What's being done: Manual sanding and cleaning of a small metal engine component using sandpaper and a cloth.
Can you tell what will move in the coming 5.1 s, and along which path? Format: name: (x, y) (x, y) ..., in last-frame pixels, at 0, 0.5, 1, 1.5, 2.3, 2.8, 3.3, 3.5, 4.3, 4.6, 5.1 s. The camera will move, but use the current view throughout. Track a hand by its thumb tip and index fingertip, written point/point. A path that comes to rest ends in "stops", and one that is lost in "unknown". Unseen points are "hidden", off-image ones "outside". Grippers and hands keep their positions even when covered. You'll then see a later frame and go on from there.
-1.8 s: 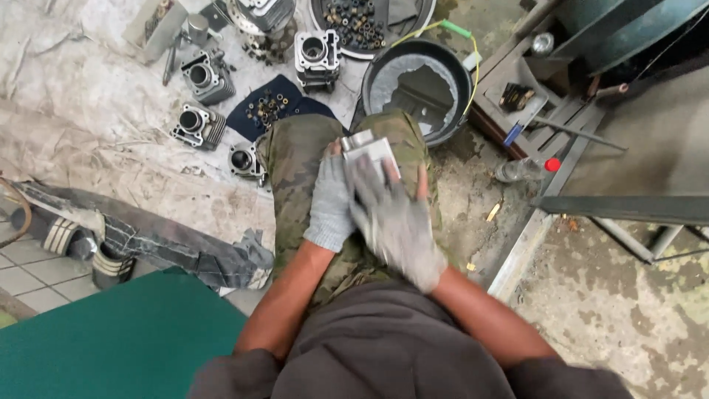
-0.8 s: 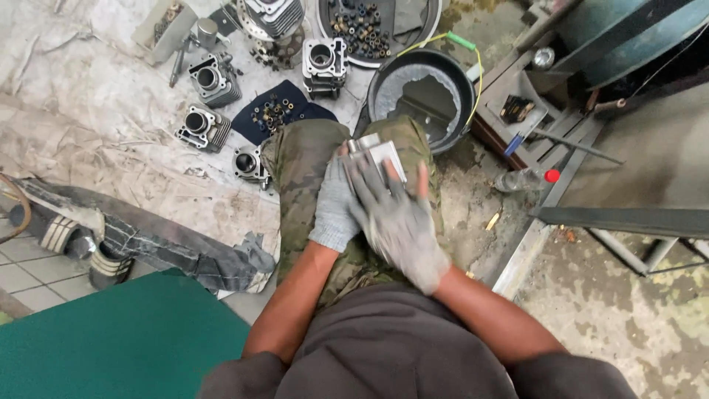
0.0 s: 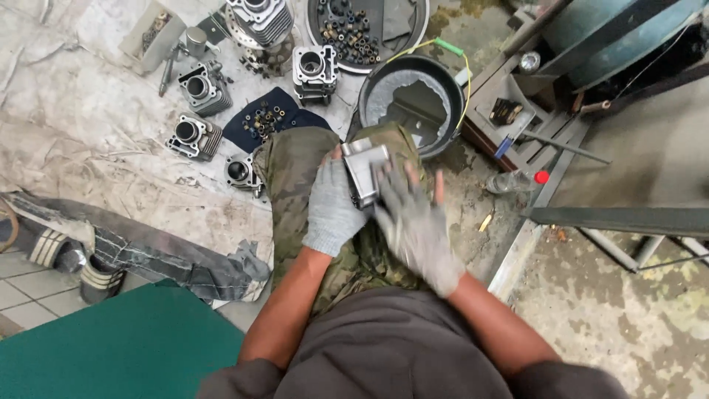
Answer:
aluminium engine cylinder block: (367, 172) (371, 172) (358, 170) (322, 182) (328, 177) stops
folded grey sandpaper: (380, 175) (389, 186) (392, 174) (355, 175) (355, 192) (358, 190) (348, 160) (352, 180) (358, 186) (351, 176) (349, 168)
left hand: (368, 198)/(340, 149) (369, 201)/(343, 147) (365, 203)/(334, 148) (345, 229)/(309, 169) (344, 203)/(291, 142) (353, 204)/(311, 154) (340, 195)/(322, 157) (345, 199)/(321, 156) (352, 211)/(313, 157) (354, 203)/(317, 158) (344, 202)/(316, 156)
right hand: (371, 204)/(377, 167) (381, 213)/(384, 177) (398, 206)/(393, 182) (351, 188)/(359, 179) (340, 212)/(351, 187) (340, 224)/(352, 181) (347, 190)/(341, 156) (338, 205)/(350, 166) (346, 209)/(357, 175) (336, 206)/(344, 171) (333, 202)/(342, 162)

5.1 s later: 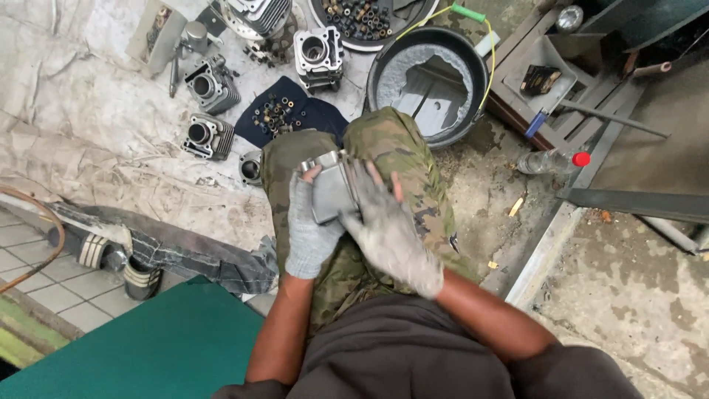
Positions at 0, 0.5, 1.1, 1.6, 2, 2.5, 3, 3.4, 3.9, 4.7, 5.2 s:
aluminium engine cylinder block: (333, 187) (331, 183) (330, 189) (332, 187) (330, 187) (334, 188) (330, 191) (329, 190) (335, 194) (371, 181) (361, 173)
folded grey sandpaper: (351, 180) (344, 190) (338, 181) (345, 186) (339, 178) (354, 193) (340, 168) (335, 162) (341, 176) (385, 187) (374, 154)
left hand: (351, 211)/(317, 166) (347, 208)/(316, 163) (343, 212)/(315, 166) (348, 211)/(310, 164) (347, 212)/(314, 165) (354, 217)/(313, 166) (350, 213)/(312, 168) (342, 209)/(314, 168) (333, 186)/(305, 158) (377, 218)/(352, 143) (370, 198)/(345, 133)
right hand: (336, 218)/(345, 172) (337, 234)/(348, 188) (343, 226)/(342, 191) (335, 224)/(347, 180) (343, 218)/(345, 179) (350, 228)/(347, 193) (344, 213)/(341, 181) (338, 212)/(338, 174) (349, 215)/(343, 175) (383, 225)/(383, 183) (368, 215)/(370, 174)

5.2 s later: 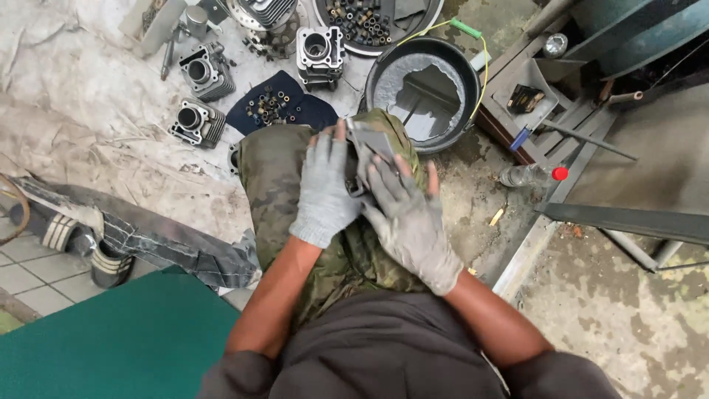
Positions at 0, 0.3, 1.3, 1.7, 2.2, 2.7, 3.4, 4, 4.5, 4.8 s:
aluminium engine cylinder block: (359, 164) (372, 163) (375, 166) (373, 164) (361, 154) (381, 198) (366, 197) (357, 200) (362, 200) (357, 207)
folded grey sandpaper: (373, 146) (385, 161) (388, 158) (387, 151) (381, 161) (383, 163) (383, 169) (371, 166) (377, 174) (364, 195)
left hand: (364, 191)/(347, 123) (375, 194)/(371, 129) (384, 187)/(374, 129) (385, 191)/(372, 131) (375, 188)/(348, 117) (402, 189)/(379, 158) (379, 223)/(369, 176) (368, 227)/(364, 182) (375, 230)/(360, 180) (374, 236)/(345, 176)
right hand: (363, 206)/(367, 165) (381, 193)/(385, 157) (380, 152)/(389, 143) (381, 150)/(387, 140) (396, 185)/(389, 172) (394, 189)/(393, 166) (410, 185)/(406, 170) (385, 194)/(367, 174) (393, 197)/(382, 170) (371, 220)/(373, 191)

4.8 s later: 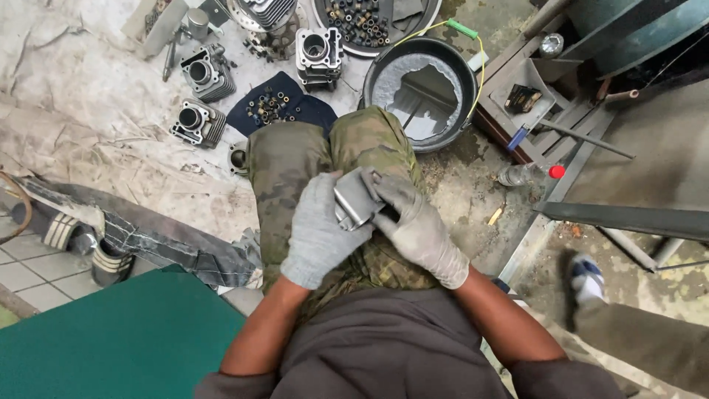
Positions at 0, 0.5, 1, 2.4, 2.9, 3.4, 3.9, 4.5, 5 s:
aluminium engine cylinder block: (354, 203) (354, 208) (359, 204) (354, 205) (354, 206) (351, 204) (353, 197) (380, 178) (358, 167)
folded grey sandpaper: (361, 192) (358, 196) (359, 212) (358, 195) (369, 210) (367, 183) (384, 193) (420, 183) (428, 183)
left hand: (371, 232)/(342, 172) (369, 228)/(346, 186) (363, 207)/(350, 186) (367, 221)/(348, 184) (364, 223)/(347, 189) (363, 221)/(347, 185) (369, 221)/(338, 172) (365, 164)/(351, 147) (357, 174)/(319, 147)
right hand: (368, 216)/(370, 188) (359, 233)/(365, 187) (356, 252)/(351, 206) (346, 241)/(342, 201) (364, 246)/(360, 201) (410, 180)/(385, 164) (383, 212)/(378, 193) (416, 195)/(416, 187) (423, 196)/(418, 178)

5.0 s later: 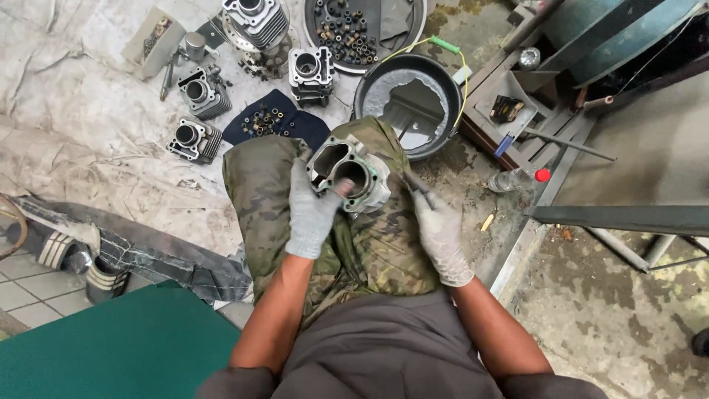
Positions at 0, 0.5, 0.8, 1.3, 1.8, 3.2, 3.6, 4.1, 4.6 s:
aluminium engine cylinder block: (348, 174) (340, 172) (337, 171) (336, 175) (341, 175) (206, 188) (235, 157) (221, 169) (226, 163)
folded grey sandpaper: (415, 186) (370, 173) (365, 168) (362, 175) (365, 169) (345, 144) (304, 211) (249, 234) (228, 190)
left hand: (347, 180)/(310, 156) (355, 173)/(314, 142) (346, 173)/(311, 140) (336, 175)/(314, 142) (339, 171)/(313, 142) (125, 200)/(173, 167) (156, 175)/(199, 116) (150, 200)/(190, 139) (159, 174)/(196, 139)
right hand: (411, 199)/(406, 183) (371, 210)/(367, 179) (365, 194)/(362, 164) (350, 200)/(352, 165) (389, 179)/(382, 172) (361, 152)/(356, 142) (320, 252)/(301, 236) (257, 278)/(237, 237) (234, 221)/(206, 185)

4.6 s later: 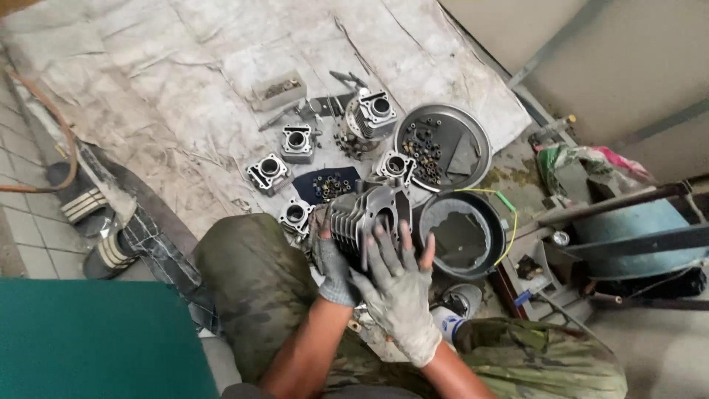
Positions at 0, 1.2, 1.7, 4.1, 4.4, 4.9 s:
aluminium engine cylinder block: (366, 222) (379, 247) (426, 270) (370, 249) (369, 250) (359, 245)
folded grey sandpaper: (372, 246) (444, 220) (449, 207) (355, 282) (351, 281) (354, 290)
left hand: (318, 207)/(346, 192) (357, 231)/(380, 213) (393, 253)/(417, 233) (321, 236)/(344, 219) (322, 236)/(342, 221) (315, 234)/(329, 223)
right hand: (353, 270)/(369, 237) (447, 225)/(441, 213) (464, 204)/(460, 205) (344, 312)/(353, 271) (342, 314)/(349, 272) (346, 320)/(349, 284)

